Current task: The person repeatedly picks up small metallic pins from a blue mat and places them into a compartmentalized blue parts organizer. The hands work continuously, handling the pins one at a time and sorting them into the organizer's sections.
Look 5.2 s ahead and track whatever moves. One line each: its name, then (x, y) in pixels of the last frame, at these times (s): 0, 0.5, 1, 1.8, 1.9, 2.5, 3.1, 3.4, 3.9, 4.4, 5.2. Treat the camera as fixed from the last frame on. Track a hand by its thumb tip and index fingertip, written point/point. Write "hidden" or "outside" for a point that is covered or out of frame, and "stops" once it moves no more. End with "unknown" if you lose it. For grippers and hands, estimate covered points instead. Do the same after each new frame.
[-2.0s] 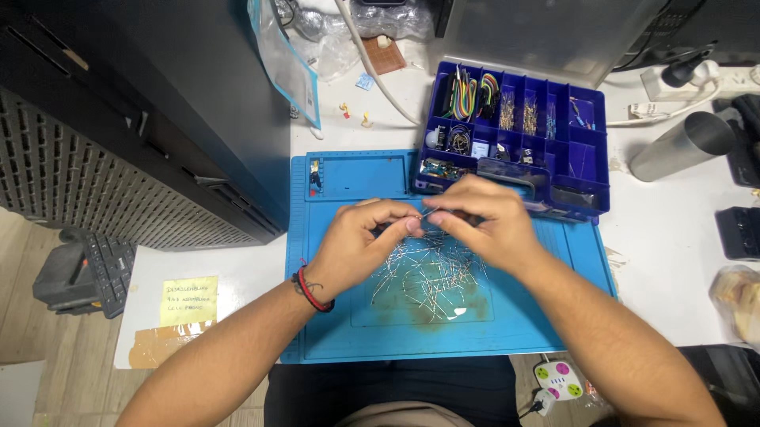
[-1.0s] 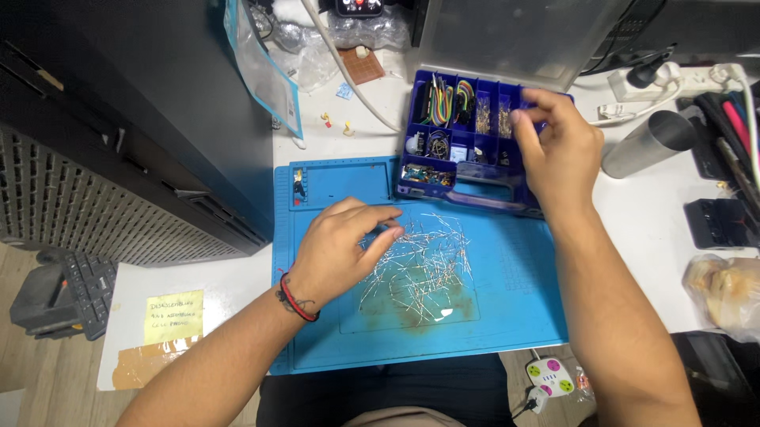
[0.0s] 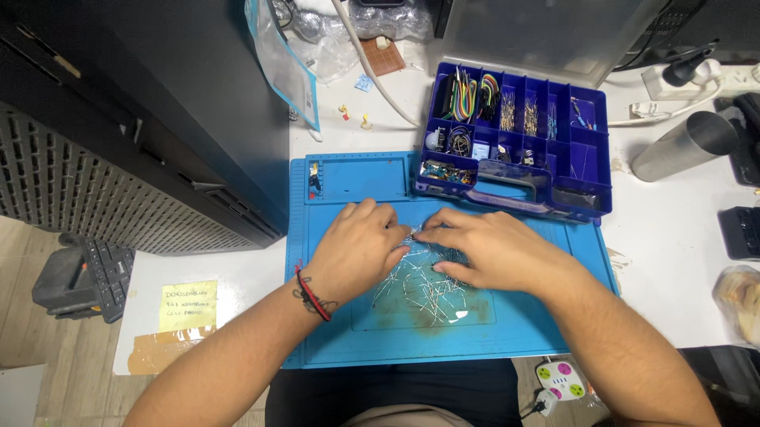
left hand: (403, 249)/(400, 235) (407, 246)/(400, 244) (411, 239)/(404, 243) (402, 235)/(398, 238) (405, 239)/(400, 232) (414, 233)/(422, 228) (414, 231)/(422, 226) (417, 244)/(421, 222) (415, 227)/(423, 227) (414, 231)/(419, 227) (413, 230)/(416, 226)
right hand: (440, 268)/(426, 244) (437, 260)/(428, 239) (433, 247)/(434, 239) (446, 224)/(444, 223) (448, 215)/(446, 217) (431, 225)/(432, 222) (429, 219)/(427, 225) (432, 221)/(430, 225) (434, 225)/(430, 226) (430, 220)/(424, 218) (428, 221)/(427, 225)

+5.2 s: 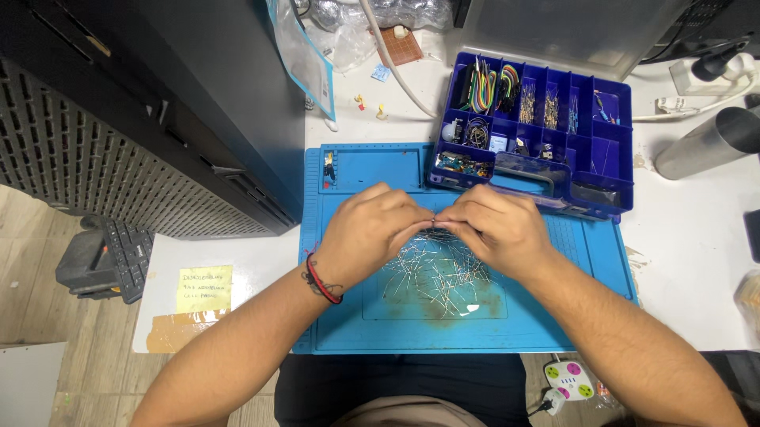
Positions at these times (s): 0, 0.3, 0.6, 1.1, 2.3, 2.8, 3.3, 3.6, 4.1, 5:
small resistor with thin metal leads: (433, 218) (423, 194) (422, 187) (433, 217) (436, 232) (432, 220) (436, 218) (432, 214) stops
left hand: (426, 222)/(429, 218) (408, 199)/(411, 193) (407, 198)/(411, 189) (422, 219)/(429, 213) (417, 215)/(423, 206) (426, 223)/(429, 217) (428, 220)/(435, 216) (425, 215)/(433, 209) stops
right hand: (441, 213)/(440, 218) (439, 230)/(441, 218) (446, 240)/(446, 235) (444, 222)/(449, 220) (443, 237)/(451, 233) (440, 227)/(435, 222) (442, 224)/(440, 216) (439, 218)/(440, 212) (441, 215)/(440, 216) (437, 215)/(435, 217)

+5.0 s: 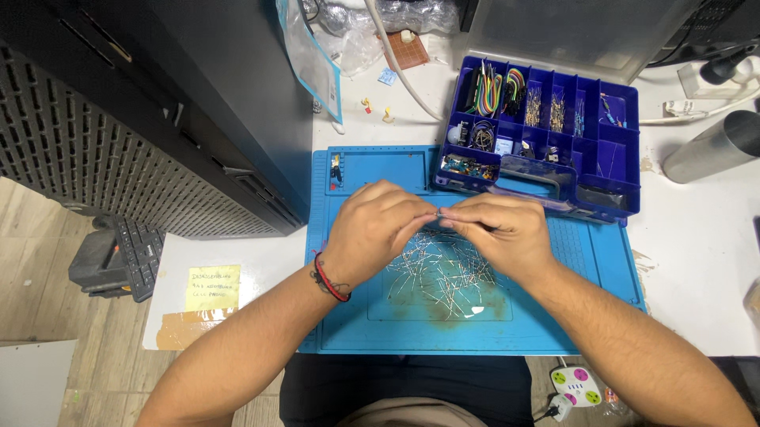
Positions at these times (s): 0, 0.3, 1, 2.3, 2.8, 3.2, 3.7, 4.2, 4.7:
small resistor with thin metal leads: (438, 213) (438, 216) (466, 199) hidden hidden hidden hidden hidden hidden
left hand: (431, 216)/(433, 211) (427, 219)/(433, 215) (430, 217)/(435, 212) (399, 245)/(422, 222) (410, 246)/(409, 240) (416, 235)/(408, 238) (428, 225)/(416, 234) (429, 225)/(423, 230) (432, 230)/(437, 222)
right hand: (442, 217)/(441, 219) (444, 216)/(443, 215) (491, 186)/(481, 190) (479, 293)/(481, 220) (452, 267)/(441, 227) (428, 253)/(429, 224) (438, 229)/(437, 226) (441, 232)/(439, 224) (449, 220)/(447, 219)

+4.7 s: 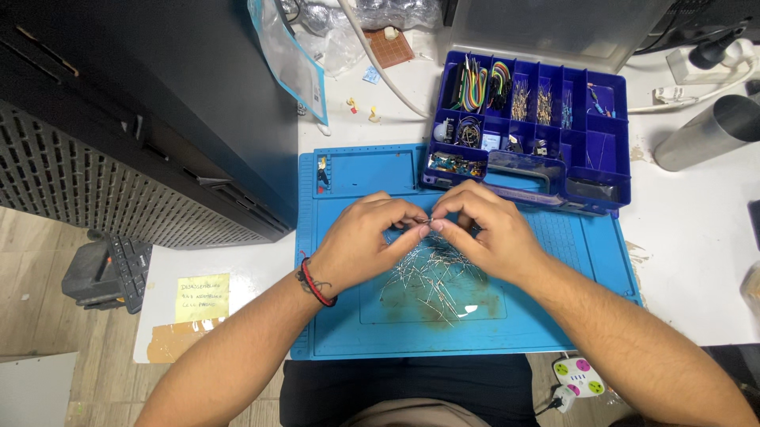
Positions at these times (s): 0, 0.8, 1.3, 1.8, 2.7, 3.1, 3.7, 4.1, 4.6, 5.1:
small resistor with thin metal leads: (429, 222) (433, 221) (430, 222) (431, 229) (426, 219) (427, 221) (424, 221) (429, 216) (429, 219) (509, 154)
left hand: (421, 230)/(426, 223) (428, 228)/(434, 222) (424, 224)/(430, 212) (427, 235)/(433, 225) (421, 225)/(424, 219) (422, 229)/(426, 219) (431, 243)/(428, 215) (418, 218)/(426, 215) (420, 220)/(426, 219) (399, 193)/(403, 191)
right hand: (438, 220)/(436, 218) (438, 217)/(441, 214) (433, 218)/(433, 217) (431, 224)/(435, 223) (432, 221)/(429, 222) (437, 218)/(437, 221) (438, 217)/(437, 217) (439, 211)/(437, 212) (434, 216)/(436, 219) (528, 146)/(535, 148)

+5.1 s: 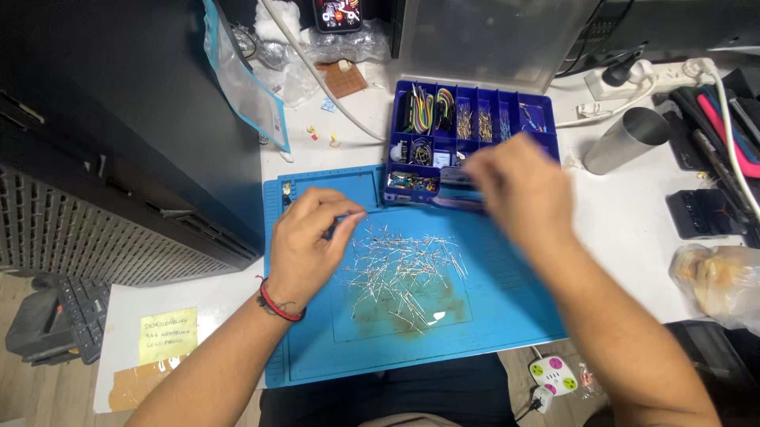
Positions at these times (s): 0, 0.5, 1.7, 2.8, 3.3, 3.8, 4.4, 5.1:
left hand: (359, 211)/(362, 209) (346, 220)/(362, 205) (377, 250)/(383, 230) (372, 227)/(378, 217) (381, 235)/(383, 211) (378, 232)/(378, 211) (380, 236)/(390, 233) (380, 233)/(383, 218)
right hand: (470, 161)/(476, 162) (460, 147)/(469, 132) (394, 241)/(387, 232) (409, 210)/(416, 203) (393, 227)/(400, 213) (388, 235)/(397, 216) (386, 237)/(400, 226) (392, 228)/(392, 226)

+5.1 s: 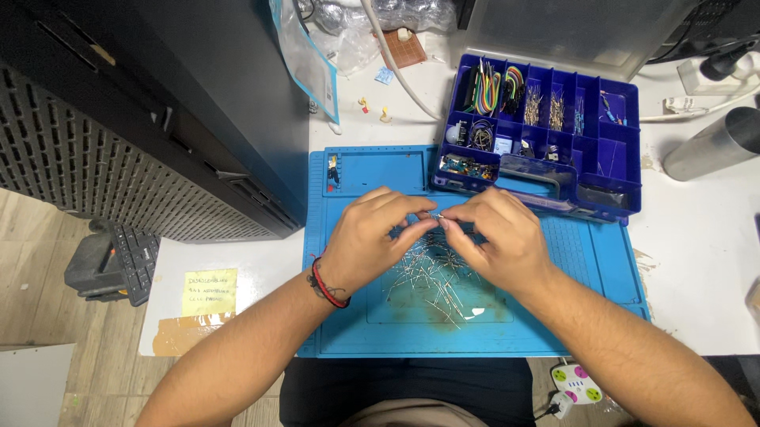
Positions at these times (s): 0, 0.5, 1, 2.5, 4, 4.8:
small resistor with thin metal leads: (437, 216) (437, 218) (432, 217) (558, 116) hidden hidden
left hand: (431, 220)/(437, 205) (418, 214)/(430, 211) (416, 215)/(426, 215) (422, 214)/(421, 197) (417, 243)/(411, 243) (415, 243)/(408, 242)
right hand: (445, 216)/(445, 214) (444, 216)/(449, 220) (440, 218)/(443, 219) (565, 121)/(572, 125) (444, 258)/(446, 233) (442, 248)/(443, 240)

